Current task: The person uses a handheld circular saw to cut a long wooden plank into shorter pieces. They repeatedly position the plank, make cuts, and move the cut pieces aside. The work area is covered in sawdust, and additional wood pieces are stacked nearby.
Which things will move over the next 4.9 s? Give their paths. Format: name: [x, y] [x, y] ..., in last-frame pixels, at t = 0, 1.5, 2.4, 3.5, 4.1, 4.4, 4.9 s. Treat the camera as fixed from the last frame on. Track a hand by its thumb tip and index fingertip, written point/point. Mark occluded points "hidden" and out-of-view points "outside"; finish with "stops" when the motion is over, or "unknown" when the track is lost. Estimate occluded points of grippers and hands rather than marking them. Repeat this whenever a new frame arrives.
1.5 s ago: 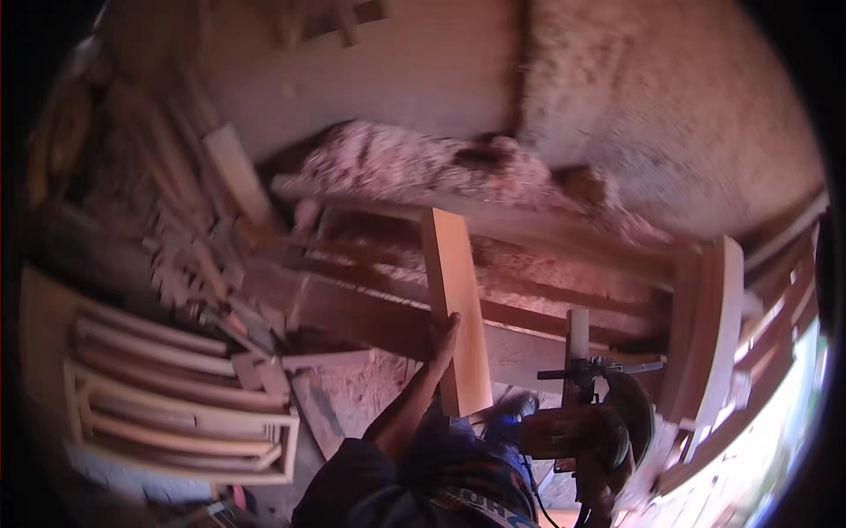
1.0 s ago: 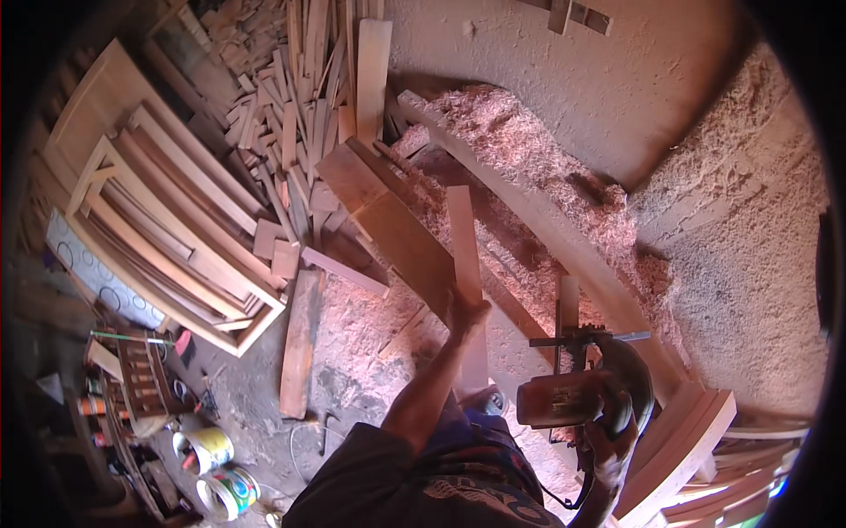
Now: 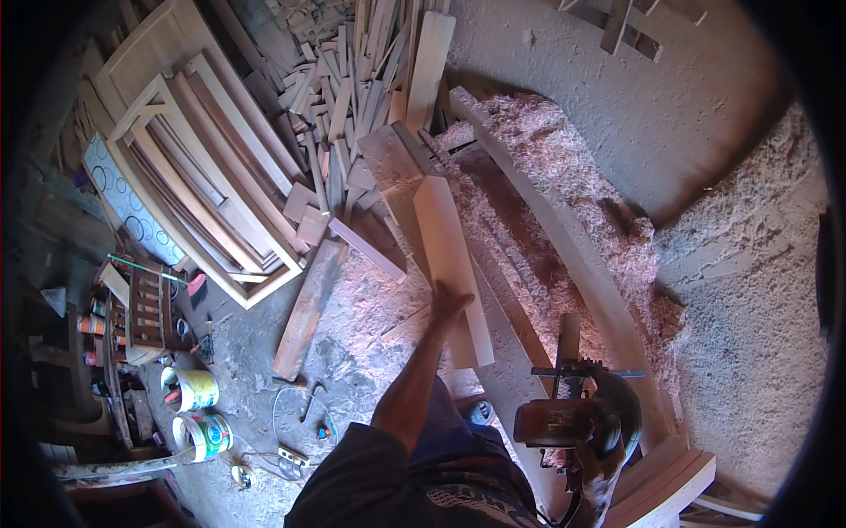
handheld circular saw: [584, 416] [491, 366] [484, 353] [448, 281] [444, 273] stops
short wooden plank: [452, 271] [433, 237] [429, 230] [419, 206] stops
left hand: [472, 299]/[439, 275] [439, 301]/[463, 271] [440, 283]/[460, 268] [370, 292]/[394, 304] [390, 289]/[406, 295] [387, 288]/[403, 294] [385, 287]/[400, 292]
right hand: [583, 451]/[599, 410] [474, 407]/[492, 377] [476, 398]/[486, 366] [432, 301]/[445, 282] [431, 297]/[446, 280] [429, 294]/[445, 276] [427, 291]/[441, 274]

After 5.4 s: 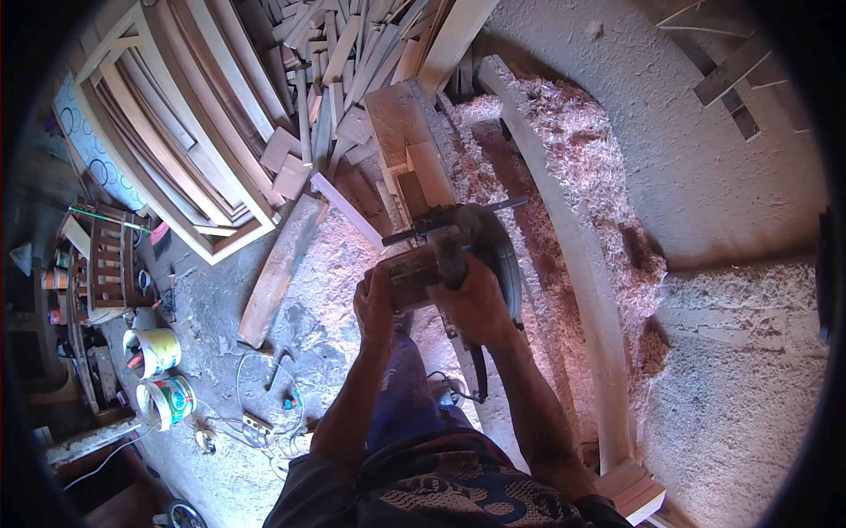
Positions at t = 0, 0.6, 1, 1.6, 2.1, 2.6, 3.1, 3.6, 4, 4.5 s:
handheld circular saw: [443, 259] [417, 172] [401, 140] [388, 95] [573, 253] [592, 444] [585, 451] [587, 443] [595, 445] [588, 436]
short wooden plank: [432, 185] [432, 185] [432, 185] [432, 185] [432, 185] [447, 245] [450, 285] [460, 281] [454, 279] [458, 268]
left hand: [377, 268]/[394, 271] [353, 184]/[371, 193] [341, 147]/[357, 151] [331, 103]/[344, 114] [473, 285]/[473, 250] [488, 311]/[438, 281] [463, 345]/[443, 316] [455, 310]/[435, 285] [432, 256]/[448, 246] [480, 267]/[427, 260]
right hand: [434, 288]/[447, 267] [405, 193]/[411, 183] [390, 151]/[397, 151] [383, 105]/[386, 95] [571, 288]/[581, 252] [590, 472]/[617, 434] [582, 478]/[605, 443] [581, 477]/[604, 443] [587, 470]/[608, 436] [579, 466]/[599, 431]

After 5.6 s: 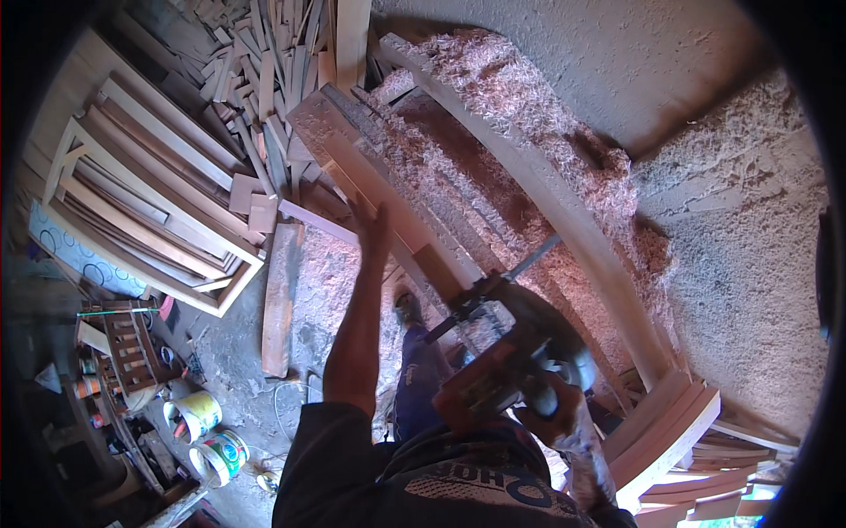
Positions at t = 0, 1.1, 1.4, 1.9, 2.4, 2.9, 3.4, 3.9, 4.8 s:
handheld circular saw: [516, 356] [482, 336] [475, 324] [444, 289] [405, 245] [375, 214] [337, 172] [304, 134] [513, 278]
short wooden plank: [390, 214] [393, 204] [388, 197] [374, 183] [362, 180] [332, 156] stops
left hand: [384, 208]/[356, 190] [412, 264]/[427, 230] [408, 242]/[419, 221] [386, 217]/[396, 198] [358, 199]/[370, 174] [327, 257]/[343, 256] [301, 211]/[315, 208] [267, 168]/[285, 167] [430, 210]/[382, 213]
right hand: [520, 413]/[528, 370] [488, 382]/[495, 346] [483, 367]/[490, 338] [452, 335]/[461, 308] [408, 290]/[415, 258] [370, 242]/[377, 218] [328, 193]/[335, 173] [298, 150]/[300, 141] [518, 315]/[520, 272]

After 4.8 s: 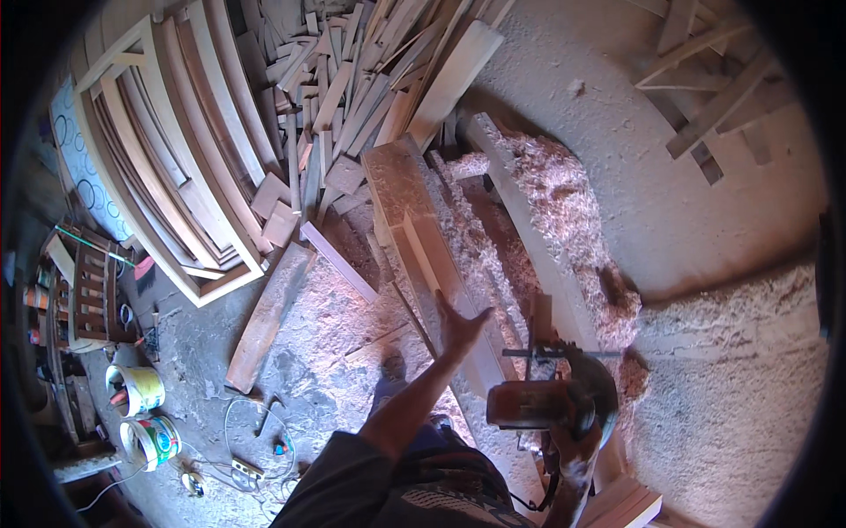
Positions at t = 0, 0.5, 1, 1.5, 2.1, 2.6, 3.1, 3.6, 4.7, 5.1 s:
handheld circular saw: [560, 399] [547, 459] [539, 455] [532, 477] outside outside outside outside [543, 493] [555, 496]
short wooden plank: [449, 290] [416, 320] [357, 337] [368, 255] hidden hidden hidden hidden [352, 248] [352, 248]
short wooden plank: [621, 509] [621, 509] [621, 509] [621, 509] [621, 509] outside outside [594, 450] [474, 336] [465, 343]
left hand: [476, 306]/[428, 291] [417, 329]/[408, 325] [352, 323]/[348, 326] [380, 242]/[374, 235] [583, 515]/[570, 496] outside [585, 525]/[574, 514] [535, 429]/[522, 424] [462, 373]/[442, 339] [478, 365]/[445, 340]
right hand: [558, 426]/[566, 395] [551, 483]/[565, 453] [539, 471]/[556, 448] [517, 495]/[532, 483] outside outside outside outside [536, 514]/[550, 490] [549, 518]/[561, 492]

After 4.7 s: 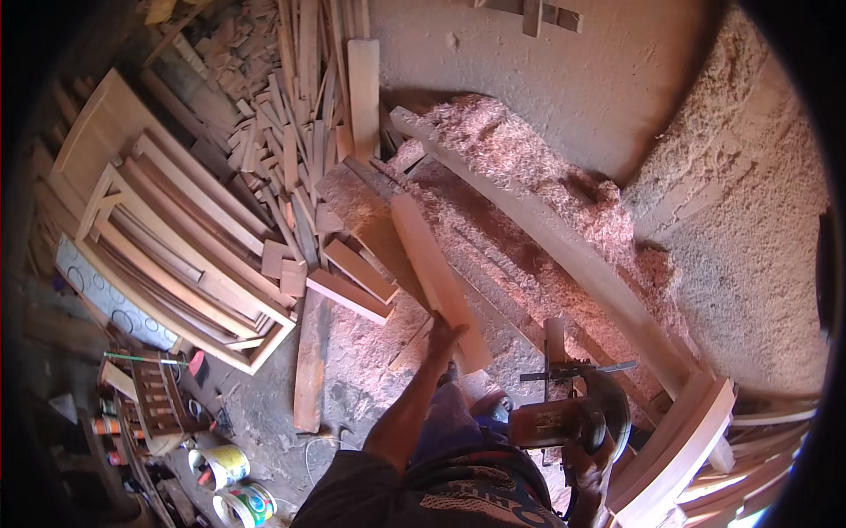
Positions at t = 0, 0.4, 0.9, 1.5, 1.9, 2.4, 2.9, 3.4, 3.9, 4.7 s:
handheld circular saw: [575, 416] [593, 416] [578, 400] [499, 383] [496, 372] [490, 365] [473, 348] [434, 307] [406, 276] [350, 214]
short wooden plank: [439, 281] [434, 287] [415, 269] [411, 266] [410, 261] [405, 257] [399, 251] [378, 228] [378, 228] hidden
left hand: [464, 326]/[438, 304] [476, 314]/[438, 303] [454, 283]/[414, 281] [418, 328]/[432, 294] [436, 313]/[446, 290] [434, 311]/[447, 291] [421, 299]/[435, 280] [392, 281]/[380, 258] [365, 309]/[380, 306] [312, 238]/[328, 236]
right hand: [574, 443]/[584, 410] [595, 443]/[600, 410] [580, 437]/[587, 406] [500, 420]/[504, 386] [498, 411]/[503, 378] [493, 409]/[498, 375] [477, 388]/[482, 357] [435, 341]/[442, 315] [401, 301]/[403, 279] [344, 227]/[347, 218]

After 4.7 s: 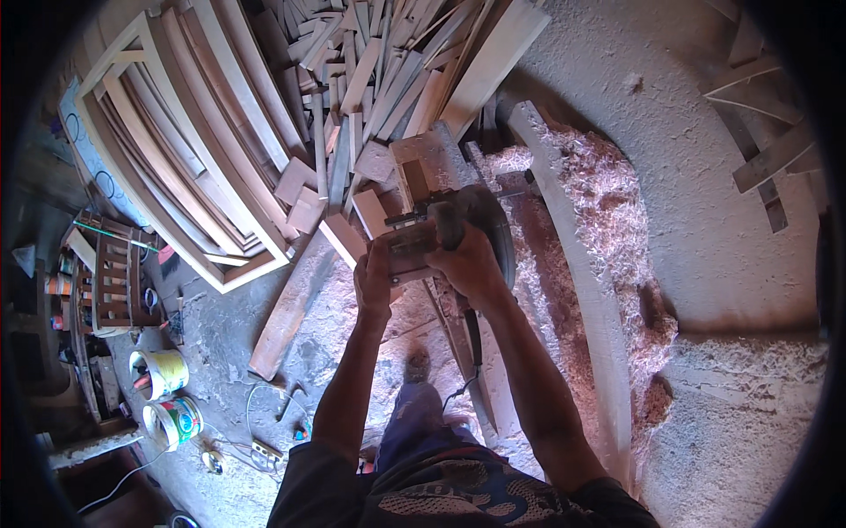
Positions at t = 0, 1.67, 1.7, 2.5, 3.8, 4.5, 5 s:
handheld circular saw: [443, 235] [572, 517] [571, 518] [567, 522] [537, 495] [519, 477] [517, 470]
short wooden plank: hidden [490, 362] [486, 362] [472, 360] [478, 315] [481, 324] [480, 316]
left hand: [377, 239]/[395, 239] [508, 375]/[483, 324] [504, 375]/[483, 325] [455, 351]/[434, 333] [467, 311]/[450, 281] [472, 366]/[494, 351] [464, 368]/[492, 349]
right hand: [431, 257]/[436, 239] outside/[586, 511] outside/[586, 512] outside/[578, 518] outside/[540, 508] [507, 510]/[521, 480] [503, 509]/[519, 477]

